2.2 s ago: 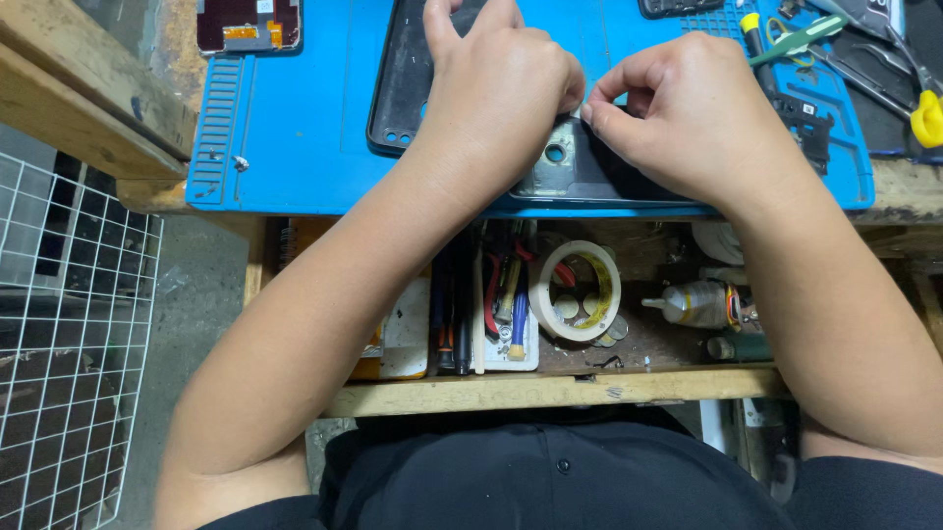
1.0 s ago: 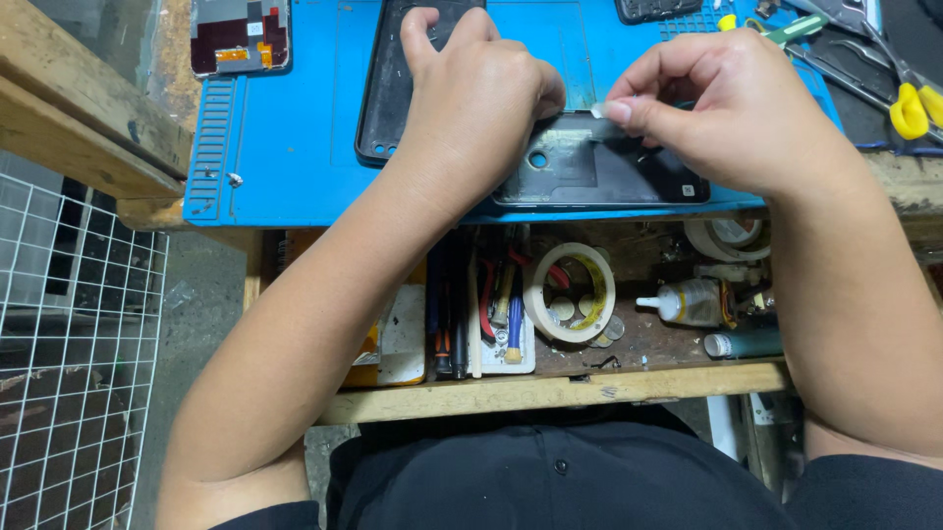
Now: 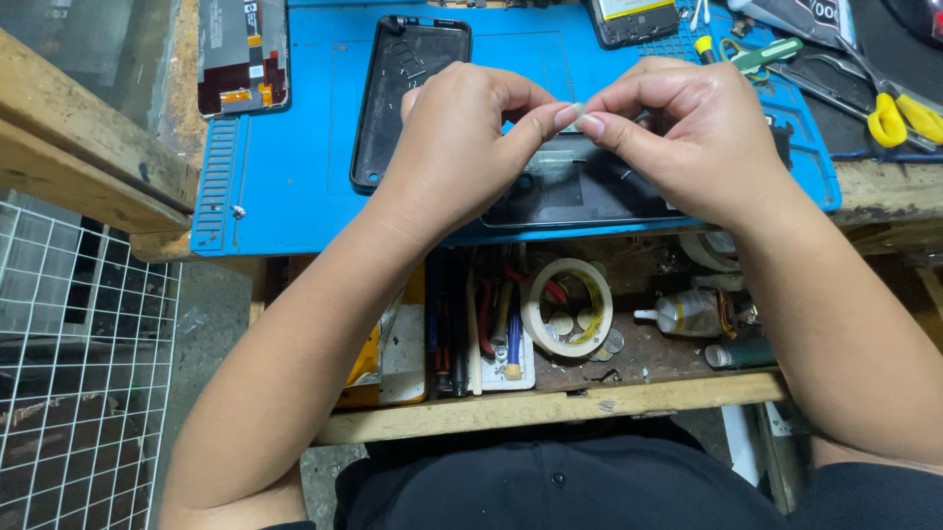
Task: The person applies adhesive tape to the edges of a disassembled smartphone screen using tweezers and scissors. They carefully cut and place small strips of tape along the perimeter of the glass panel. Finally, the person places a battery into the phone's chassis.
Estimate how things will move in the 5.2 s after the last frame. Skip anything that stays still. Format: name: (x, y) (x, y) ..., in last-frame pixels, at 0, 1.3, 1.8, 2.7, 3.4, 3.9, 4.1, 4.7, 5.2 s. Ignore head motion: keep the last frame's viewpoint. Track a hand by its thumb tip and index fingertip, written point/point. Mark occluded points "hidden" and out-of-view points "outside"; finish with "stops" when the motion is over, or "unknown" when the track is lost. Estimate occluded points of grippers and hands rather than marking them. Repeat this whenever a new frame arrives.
small piece of tape: (578, 116) (577, 118) (593, 99) (589, 139) (596, 158) (557, 182) (555, 183) (636, 76) (589, 91)
left hand: (568, 112)/(548, 119) (575, 133)/(555, 118) (569, 127)/(561, 111) (567, 144)/(570, 136) (579, 174)/(581, 157) (544, 194)/(543, 181) (538, 194)/(534, 181) (527, 184)/(526, 174) (538, 200)/(552, 181)
right hand: (588, 130)/(587, 120) (594, 117)/(587, 115) (616, 98)/(602, 102) (603, 140)/(596, 128) (609, 160)/(601, 149) (581, 187)/(575, 183) (583, 187)/(578, 185) (650, 123)/(667, 86) (587, 198)/(599, 98)

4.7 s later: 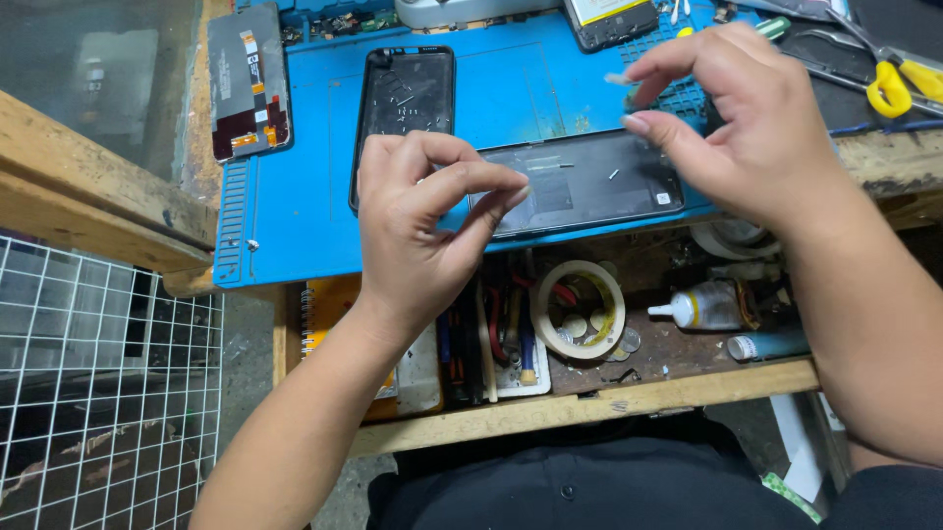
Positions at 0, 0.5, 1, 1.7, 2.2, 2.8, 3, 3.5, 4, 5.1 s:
small piece of tape: (616, 78) (568, 99) (583, 87) (525, 37) (520, 50) hidden hidden hidden hidden (550, 163)
left hand: (516, 193)/(514, 183) (529, 207)/(538, 188) (537, 205)/(546, 190) (512, 139)/(523, 134) (511, 149)/(521, 152) (516, 156)/(519, 156) stops
right hand: (636, 121)/(648, 84) (577, 200)/(579, 104) (578, 203)/(595, 93) (551, 143)/(541, 37) (553, 160)/(544, 53) (547, 161)/(551, 54) (549, 161)/(549, 55) (567, 158)/(580, 39) (559, 154)/(558, 57) (565, 163)/(569, 153)

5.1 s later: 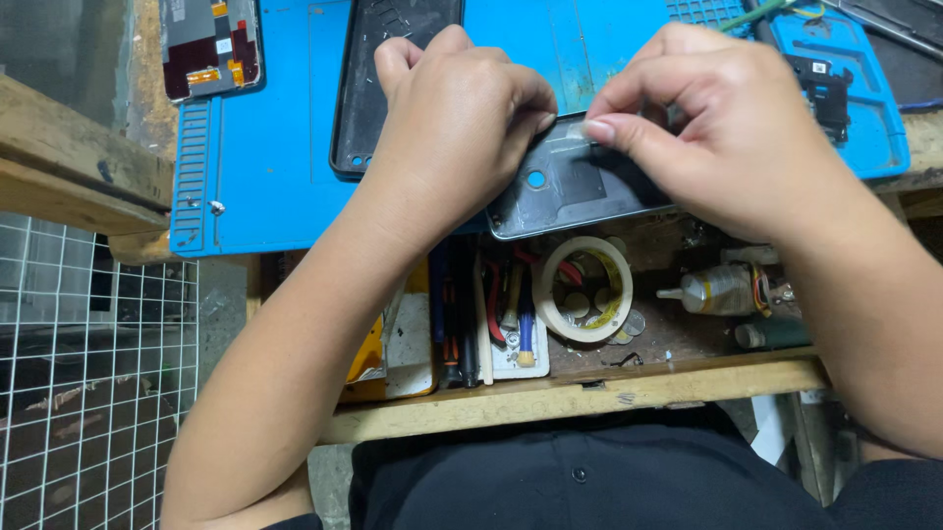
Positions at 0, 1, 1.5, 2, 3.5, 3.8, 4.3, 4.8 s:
small piece of tape: (584, 130) (675, 93) (648, 98) (650, 89) (643, 97) (627, 103) stops
right hand: (604, 132)/(608, 119) (687, 84)/(698, 72) (683, 90)/(673, 87) (685, 84)/(662, 78) (691, 95)/(665, 75) (651, 101)/(656, 89) (870, 10)/outside outside

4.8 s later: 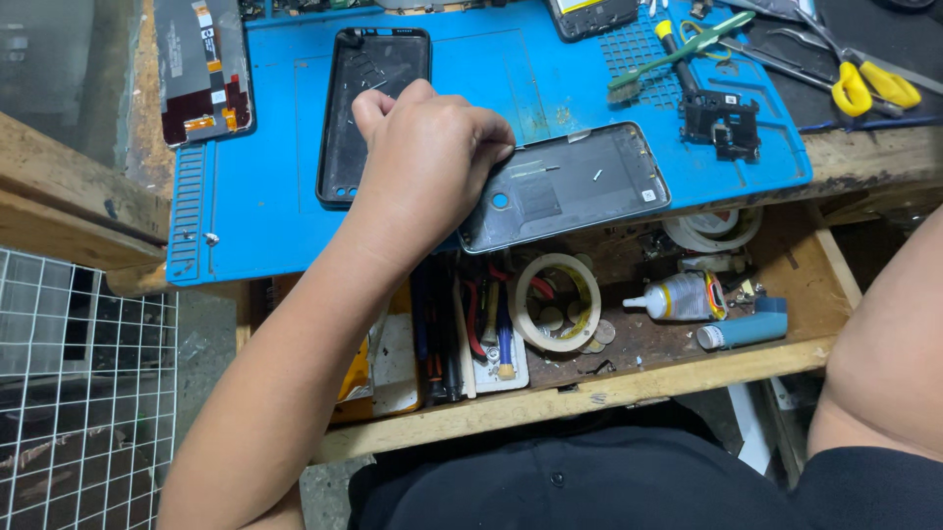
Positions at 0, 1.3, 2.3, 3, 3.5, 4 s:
metal tweezers: (815, 44) (815, 44) (701, 96) (683, 109) stops
yellow-handled scissors: (846, 60) (837, 36) hidden (809, 38) stops
right hand: (882, 55)/(889, 56) (876, 53)/(867, 38) (732, 114)/(726, 89) (708, 115)/(698, 107) stops

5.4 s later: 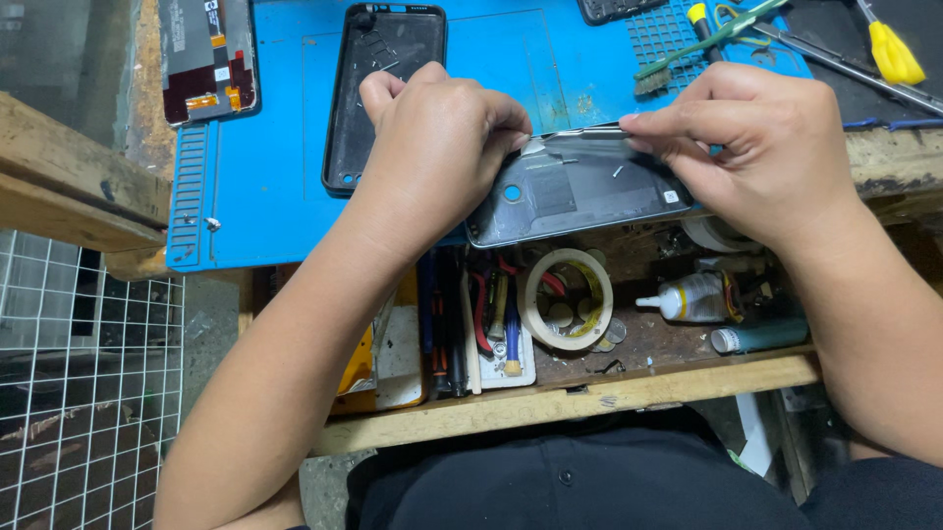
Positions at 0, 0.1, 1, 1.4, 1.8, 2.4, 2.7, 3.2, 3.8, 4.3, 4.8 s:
metal tweezers: (619, 130) (619, 130) (619, 131) (619, 129) (647, 120) (617, 129) (608, 127) (610, 123) (596, 143) stops
right hand: (647, 143)/(635, 122) (647, 143)/(635, 122) (645, 143)/(633, 120) (640, 142)/(628, 116) (664, 131)/(657, 109) (638, 138)/(628, 117) (636, 134)/(625, 118) (650, 127)/(618, 111) (605, 151)/(594, 129) (618, 155)/(603, 146) (624, 152)/(605, 144)

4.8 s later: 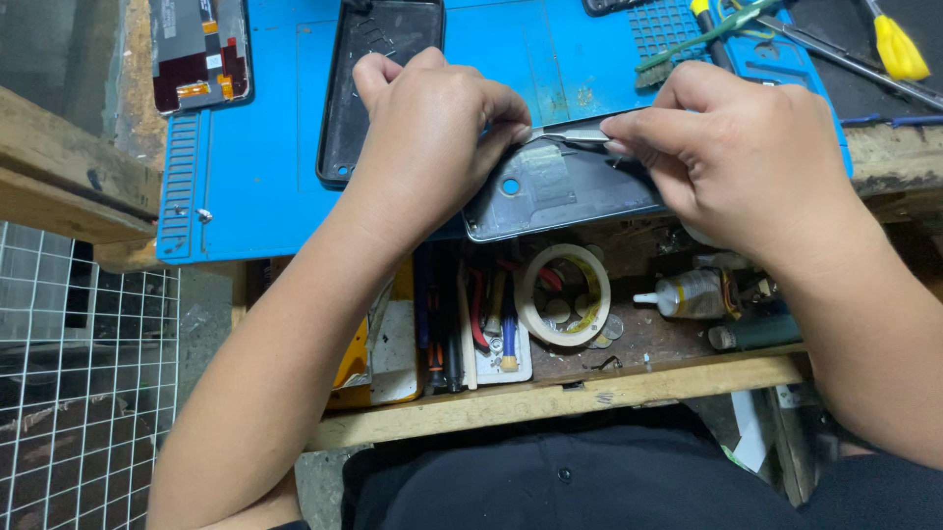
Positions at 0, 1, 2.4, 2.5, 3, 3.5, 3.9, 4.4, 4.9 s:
dark phone back cover: (576, 174) (578, 171) (577, 168) (576, 166) (574, 164) (574, 184) (567, 187) (576, 202) (596, 176)
small piece of tape: (536, 134) (530, 129) (530, 129) (530, 129) (530, 129) (519, 156) (505, 187) (539, 237) (593, 220)
metal tweezers: (609, 137) (603, 134) (604, 132) (599, 132) (621, 139) (746, 213) (610, 253) (660, 208) (690, 129)
left hand: (520, 127)/(518, 125) (499, 114)/(516, 128) (495, 116)/(514, 127) (494, 115)/(514, 122) (495, 111)/(510, 121) (490, 149)/(501, 115) (474, 188)/(472, 86) (529, 213)/(534, 113) (537, 241)/(566, 47)
right hand: (633, 144)/(614, 135) (633, 150)/(600, 126) (627, 141)/(604, 128) (628, 147)/(602, 133) (654, 141)/(632, 124) (709, 225)/(695, 215) (577, 268)/(574, 256) (653, 236)/(642, 236) (680, 161)/(681, 140)

